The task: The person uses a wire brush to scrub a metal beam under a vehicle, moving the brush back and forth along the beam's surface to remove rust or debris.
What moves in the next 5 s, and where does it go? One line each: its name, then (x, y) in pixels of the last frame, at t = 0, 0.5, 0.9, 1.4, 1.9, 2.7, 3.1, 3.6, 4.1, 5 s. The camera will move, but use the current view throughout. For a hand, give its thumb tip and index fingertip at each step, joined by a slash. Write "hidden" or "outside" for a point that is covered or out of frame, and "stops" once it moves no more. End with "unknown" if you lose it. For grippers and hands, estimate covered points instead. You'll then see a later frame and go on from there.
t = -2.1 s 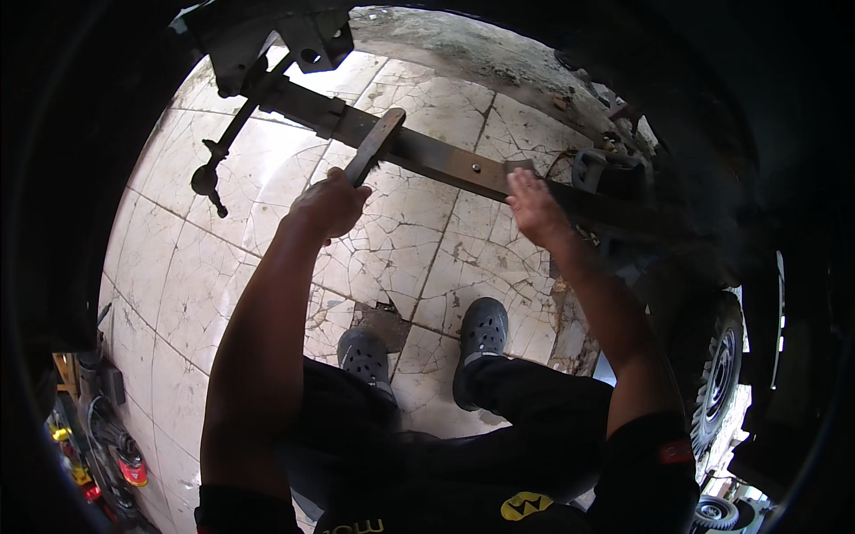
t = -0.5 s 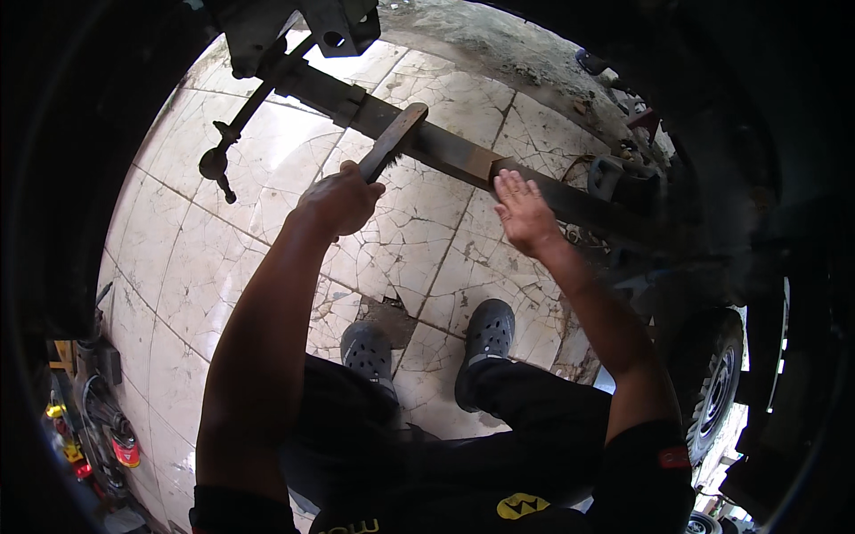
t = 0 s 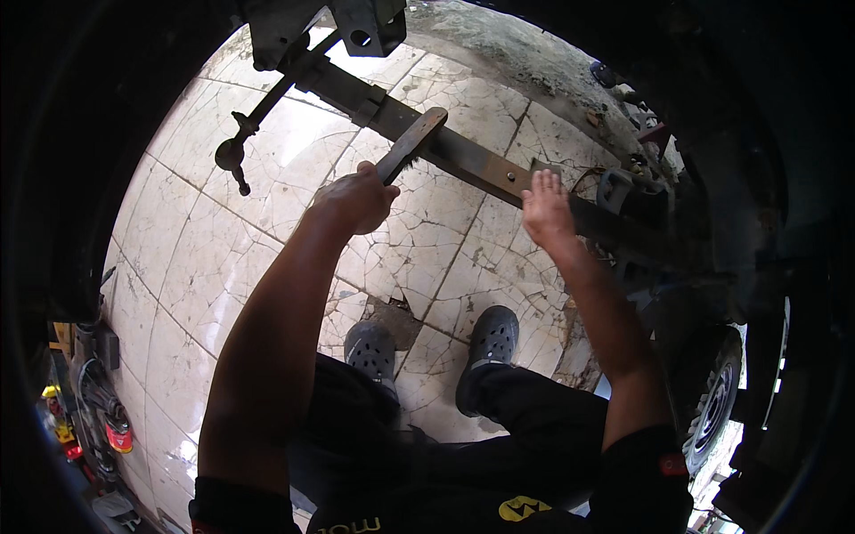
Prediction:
piece of brown sandpaper: (545, 174) (480, 158) (509, 154) (463, 171) (495, 153) (482, 164) (479, 154) (458, 167) (496, 149) (495, 157)
right hand: (522, 191)/(535, 170) (471, 188)/(477, 161) (485, 176)/(496, 152) (453, 202)/(462, 171) (477, 177)/(491, 155) (466, 194)/(478, 168) (459, 183)/(462, 149) (448, 187)/(455, 156) (478, 164)/(490, 140) (469, 174)/(484, 151)

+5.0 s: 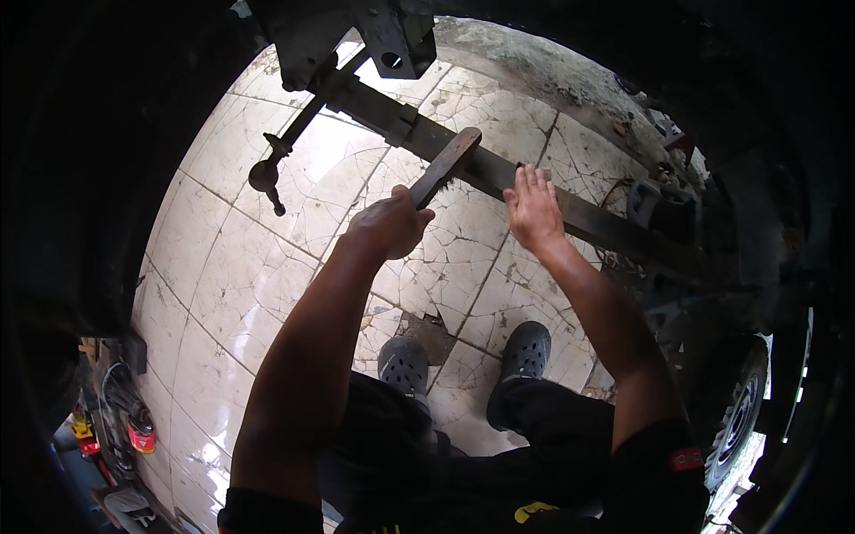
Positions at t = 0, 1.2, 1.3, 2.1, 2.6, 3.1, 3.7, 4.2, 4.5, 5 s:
piece of brown sandpaper: (532, 174) (548, 183) (536, 173) (549, 178) (523, 171) (563, 185) (556, 184) (542, 177) (541, 178) (559, 179)
right hand: (506, 191)/(521, 168) (527, 182)/(538, 168) (519, 184)/(530, 168) (534, 178)/(543, 168) (514, 182)/(522, 168) (545, 181)/(552, 178) (545, 181)/(550, 174) (548, 185)/(551, 174) (543, 183)/(544, 172) (538, 195)/(547, 174)

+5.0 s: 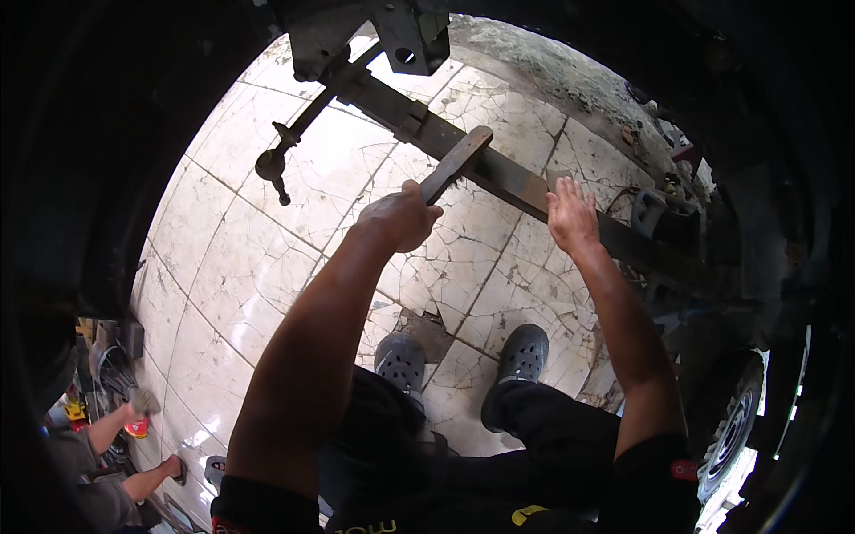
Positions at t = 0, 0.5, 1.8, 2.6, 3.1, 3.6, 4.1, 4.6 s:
piece of brown sandpaper: (561, 183) (522, 187) (527, 177) (533, 202) (518, 182) (516, 185) (524, 200) (532, 212)
right hand: (539, 198)/(549, 177) (510, 206)/(519, 178) (512, 209)/(523, 179) (523, 241)/(526, 195) (518, 236)/(519, 187) (518, 241)/(516, 190) (527, 246)/(524, 195) (533, 256)/(529, 203)

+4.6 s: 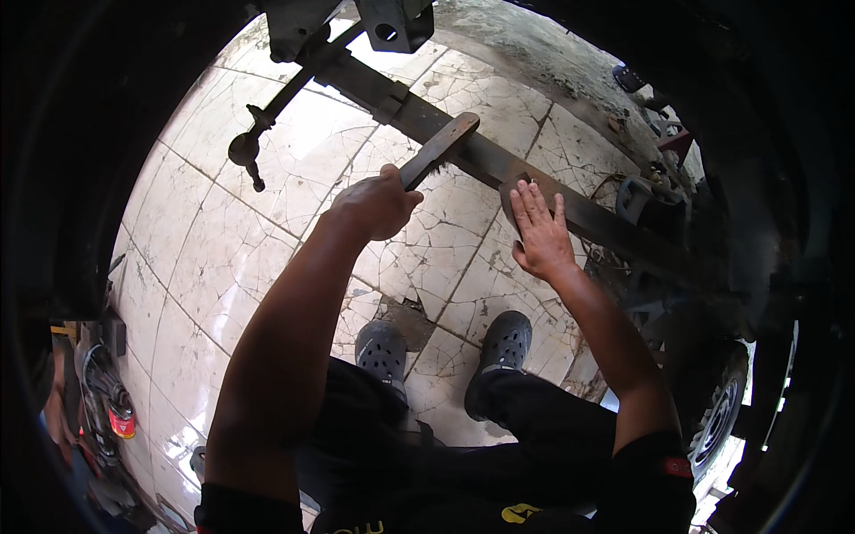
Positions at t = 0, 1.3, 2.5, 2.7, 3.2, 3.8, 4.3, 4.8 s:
piece of brown sandpaper: (517, 196) (501, 186) (502, 174) (511, 199) (515, 198) (508, 179) (506, 179) (506, 189)
right hand: (518, 241)/(514, 187) (509, 230)/(503, 175) (498, 219)/(499, 164) (509, 238)/(510, 182) (514, 237)/(514, 183) (503, 219)/(503, 165) (502, 222)/(502, 165) (500, 226)/(505, 173)

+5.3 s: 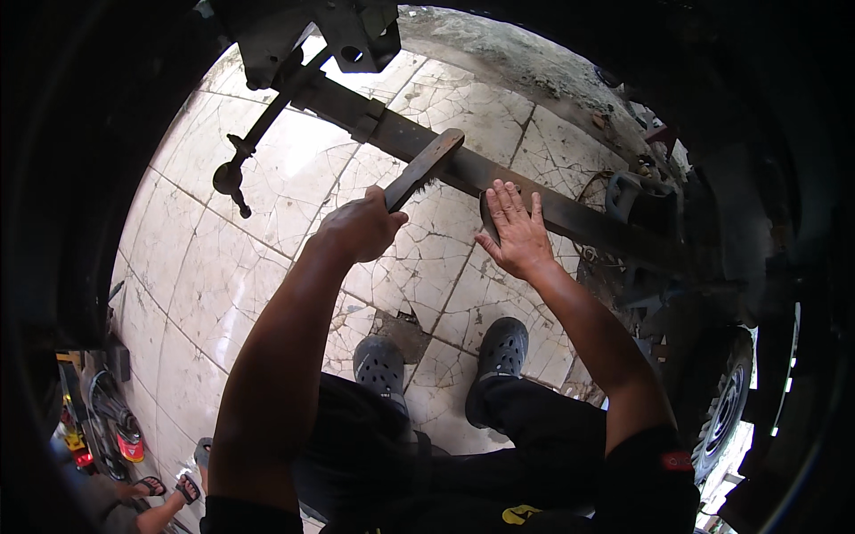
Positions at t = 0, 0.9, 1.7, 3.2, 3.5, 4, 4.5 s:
piece of brown sandpaper: (496, 204) (495, 202) (496, 177) (538, 205) (532, 196) (539, 190) (526, 207)
right hand: (476, 232)/(490, 185) (479, 220)/(490, 181) (476, 200)/(487, 167) (520, 228)/(529, 194) (510, 208)/(529, 181) (510, 207)/(535, 179) (504, 229)/(521, 195)

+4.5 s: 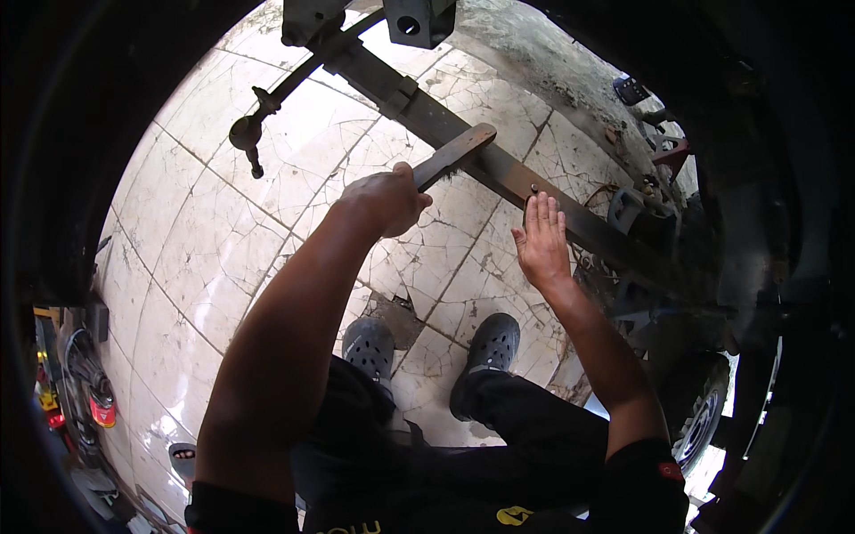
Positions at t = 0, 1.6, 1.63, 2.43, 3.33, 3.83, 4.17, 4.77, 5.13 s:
piece of brown sandpaper: (538, 208) (525, 200) (519, 195) (549, 216) (533, 194) (553, 198) (555, 206) (566, 212) (529, 199)
left hand: (429, 195)/(401, 189) (425, 202)/(392, 197) (426, 204)/(394, 199) (431, 203)/(395, 198) (428, 200)/(401, 192) (450, 198)/(426, 190) (450, 201)/(423, 192) (461, 183)/(432, 193) (450, 187)/(421, 182)
right hand: (514, 227)/(535, 196) (503, 230)/(507, 197) (499, 228)/(503, 196) (534, 238)/(538, 211) (518, 219)/(514, 189) (518, 203)/(547, 185) (518, 209)/(546, 189) (522, 214)/(546, 194) (504, 217)/(525, 193)

